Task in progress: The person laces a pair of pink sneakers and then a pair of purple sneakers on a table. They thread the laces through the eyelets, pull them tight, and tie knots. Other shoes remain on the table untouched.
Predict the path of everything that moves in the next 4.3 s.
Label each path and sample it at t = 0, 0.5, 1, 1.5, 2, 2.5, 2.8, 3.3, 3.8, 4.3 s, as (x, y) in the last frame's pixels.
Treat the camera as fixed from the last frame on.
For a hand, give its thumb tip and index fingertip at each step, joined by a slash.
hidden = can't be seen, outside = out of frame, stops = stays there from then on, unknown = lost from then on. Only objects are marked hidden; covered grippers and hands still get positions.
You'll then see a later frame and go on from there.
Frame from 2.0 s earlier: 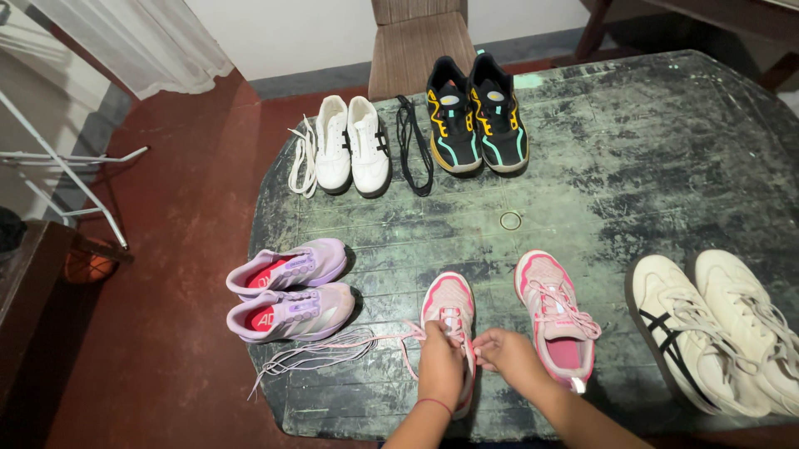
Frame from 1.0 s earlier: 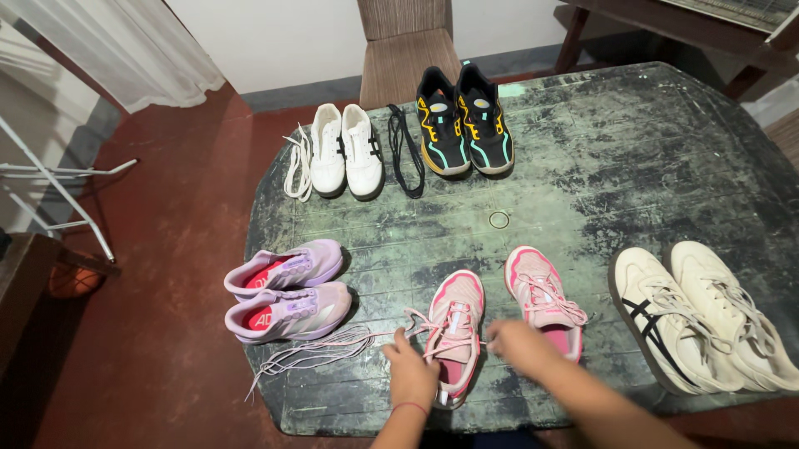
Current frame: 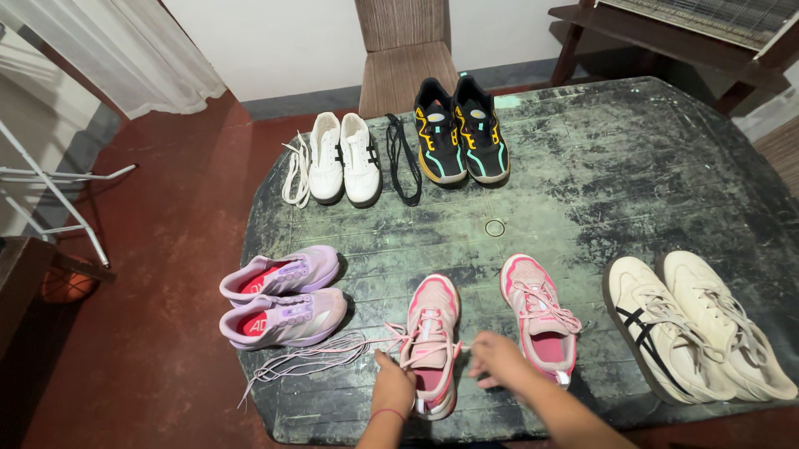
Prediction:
pink shoelace: (429, 337) (459, 338) (438, 333) (440, 336) (440, 333) (431, 333) (431, 333) (431, 333) (435, 333) (425, 326)
left hand: (409, 371)/(372, 351) (415, 374)/(369, 353) (408, 355)/(404, 329) (416, 345)/(410, 345) (402, 343)/(405, 347) (425, 372)/(412, 323) (423, 365)/(413, 327) (420, 372)/(416, 338) (404, 349)/(398, 350) (370, 260)/(375, 284)
right hand: (478, 343)/(475, 351) (767, 269)/(766, 279) (497, 333)/(486, 316) (472, 345)/(477, 346) (477, 346)/(468, 347) (446, 372)/(437, 319) (449, 366)/(454, 320) (443, 373)/(463, 319) (462, 362)/(465, 353) (492, 267)/(483, 291)

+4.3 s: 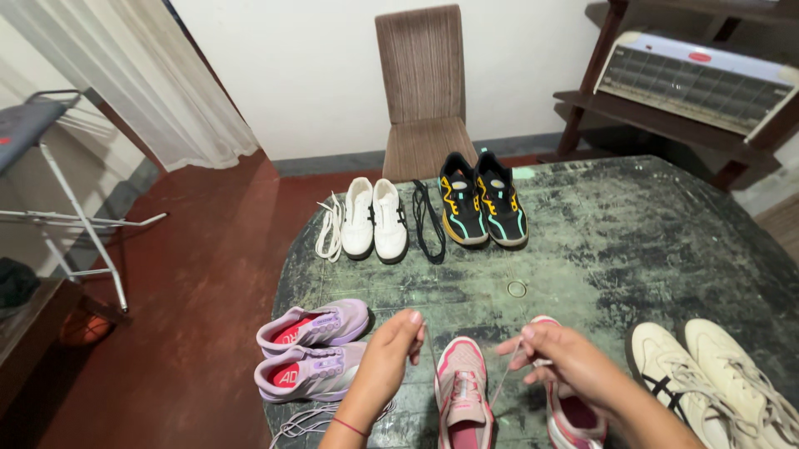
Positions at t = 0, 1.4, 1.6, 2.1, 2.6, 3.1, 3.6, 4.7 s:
pink shoelace: (464, 388) (467, 393) (461, 388) (455, 361) (454, 375) (459, 384) (458, 392) (464, 404)
left hand: (415, 319)/(418, 342) (464, 353)/(472, 355) (451, 358)/(466, 347) (404, 343)/(407, 349) (326, 343)/(328, 348) (318, 336)/(320, 342) (316, 342)/(317, 353) (309, 361)/(307, 352)
right hand: (528, 332)/(518, 355) (487, 389)/(477, 381) (481, 383)/(472, 370) (518, 343)/(513, 339) (630, 387)/(626, 377) (674, 395)/(671, 386) (688, 416)/(682, 407) (682, 439)/(691, 425)

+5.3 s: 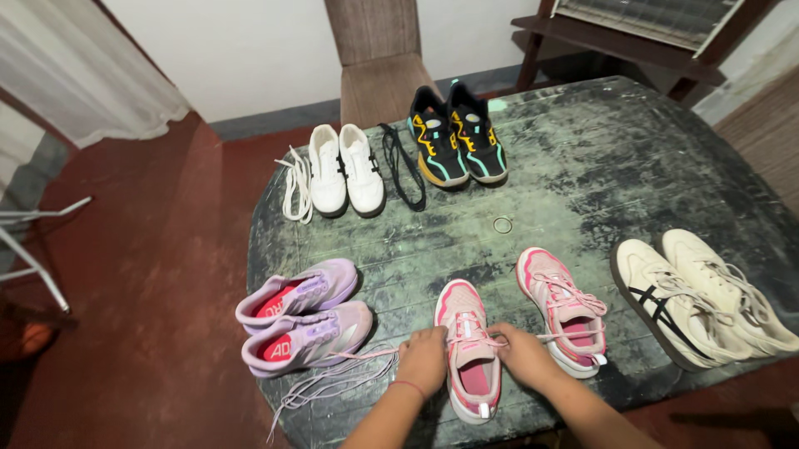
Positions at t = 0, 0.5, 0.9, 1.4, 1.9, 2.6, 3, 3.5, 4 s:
pink shoelace: (469, 342) (470, 341) (472, 338) (474, 329) (475, 327) (477, 328) (469, 331) (470, 329) (467, 337)
left hand: (441, 351)/(444, 336) (433, 343)/(432, 346) (441, 326)/(436, 333) (465, 309)/(468, 324) (471, 323)/(479, 323) (469, 329)/(467, 324) (458, 324)/(467, 321) (456, 328)/(466, 323) (409, 342)/(417, 342)
right hand: (498, 350)/(490, 335) (505, 343)/(509, 348) (507, 340)/(514, 339) (499, 315)/(488, 329) (487, 325)/(476, 320) (485, 324)/(476, 324) (479, 338)/(478, 334) (485, 335)/(487, 329) (525, 333)/(525, 332)

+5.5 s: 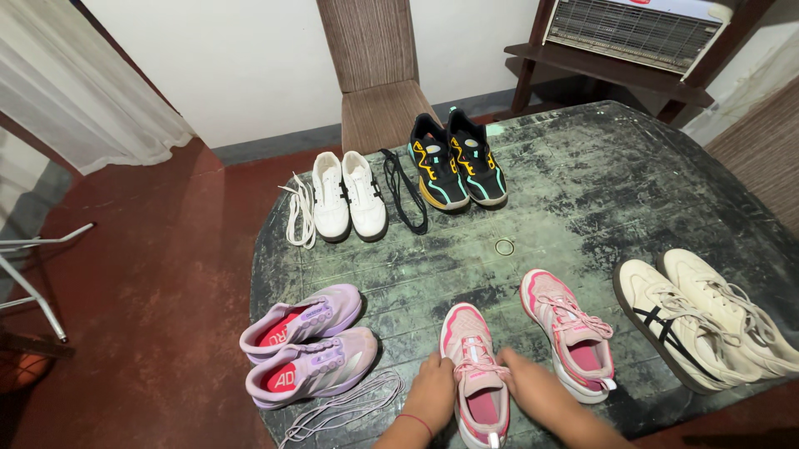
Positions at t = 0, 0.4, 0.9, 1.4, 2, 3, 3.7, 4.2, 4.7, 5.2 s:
pink sneaker: (474, 373) (474, 373) (474, 373) (474, 372) (488, 360) (512, 343) stops
pink shoelace: (476, 365) (476, 363) (478, 362) (507, 333) stops
left hand: (459, 375)/(450, 373) (453, 375)/(449, 382) (429, 383)/(427, 383) (471, 396)/(445, 370) (476, 381)/(467, 359) (568, 311)/(596, 362) (559, 272)/(593, 334) (477, 301)/(495, 311) (293, 340)/(324, 350) (198, 427)/(238, 430)
right hand: (500, 374)/(504, 363) (507, 384)/(509, 375) (560, 360)/(553, 355) (559, 381)/(556, 373) (595, 381)/(589, 375) (699, 295)/(684, 353) (704, 260)/(684, 324) (612, 308)/(595, 323) (478, 398)/(464, 397) outside

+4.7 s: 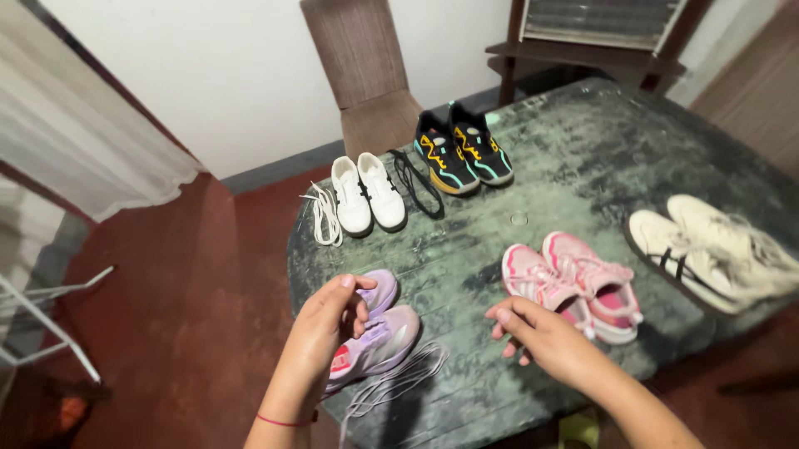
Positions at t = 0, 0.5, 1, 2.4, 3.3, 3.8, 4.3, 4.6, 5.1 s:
purple sneaker: (375, 292) (375, 292) (375, 292) (310, 320) (308, 289) (285, 280) (291, 290) stops
purple sneaker: (373, 345) (373, 345) (373, 345) (333, 360) (315, 330) (283, 317) stops
lavender shoelace: (397, 379) (397, 379) (397, 379) (397, 379) (391, 408) (393, 395) (379, 337) (363, 354) (365, 319)
lavender shoelace: hidden hidden hidden hidden (387, 402) (376, 395) (302, 380) (361, 376) (380, 378)
left hand: (346, 284)/(371, 293) (281, 365)/(311, 368) (260, 423)/(296, 421) (297, 357)/(298, 345) (288, 339)/(300, 318) (291, 322)/(301, 315) (333, 336)/(344, 324) (355, 412)/(361, 410) (360, 434)/(380, 416)
right hand: (504, 318)/(492, 324) (471, 409)/(461, 408) outside (345, 390)/(347, 388) (348, 413)/(357, 424) (374, 385)/(380, 391) (376, 332)/(380, 336) (375, 345)/(377, 346) (362, 319)/(365, 315)

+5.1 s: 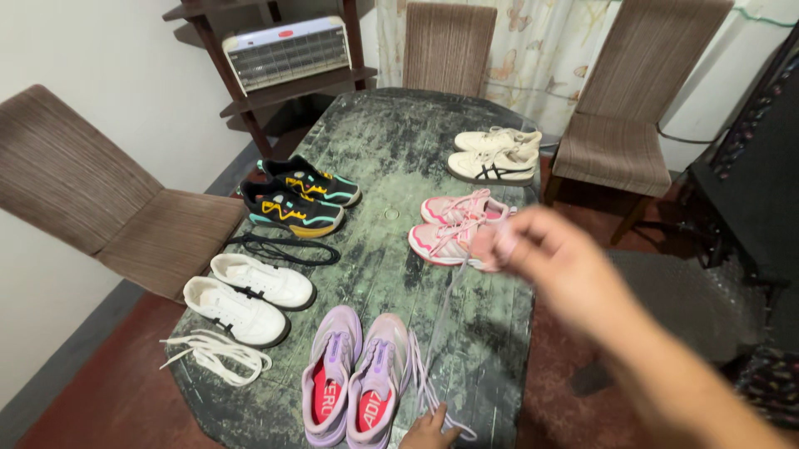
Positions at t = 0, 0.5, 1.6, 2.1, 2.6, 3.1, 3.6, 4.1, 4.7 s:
purple sneaker: (378, 379) (378, 379) (378, 379) (378, 379) (378, 379) (378, 379) (373, 363) (376, 353) (403, 329)
lavender shoelace: (449, 293) (473, 223) (411, 206) (375, 191) (439, 316) (473, 314) (454, 337) (452, 339) (433, 322)
lavender shoelace: (427, 389) (430, 333) (414, 365) (414, 365) (414, 365) (414, 365) (414, 365) (414, 365) hidden
left hand: (459, 441)/(457, 412) (434, 386)/(434, 379) (241, 8)/(275, 29) outside (226, 53)/(249, 66) (482, 324)/(478, 342) (407, 381)/(396, 380) (365, 373)/(357, 366) (393, 339)/(388, 319)
right hand: (507, 243)/(495, 249) (554, 112)/(538, 116) (521, 334)/(517, 340) (539, 349)/(538, 358) (517, 272)/(504, 264) (488, 297)/(461, 284) (475, 299)/(462, 284) (460, 326)/(453, 320) (433, 316)/(436, 326)

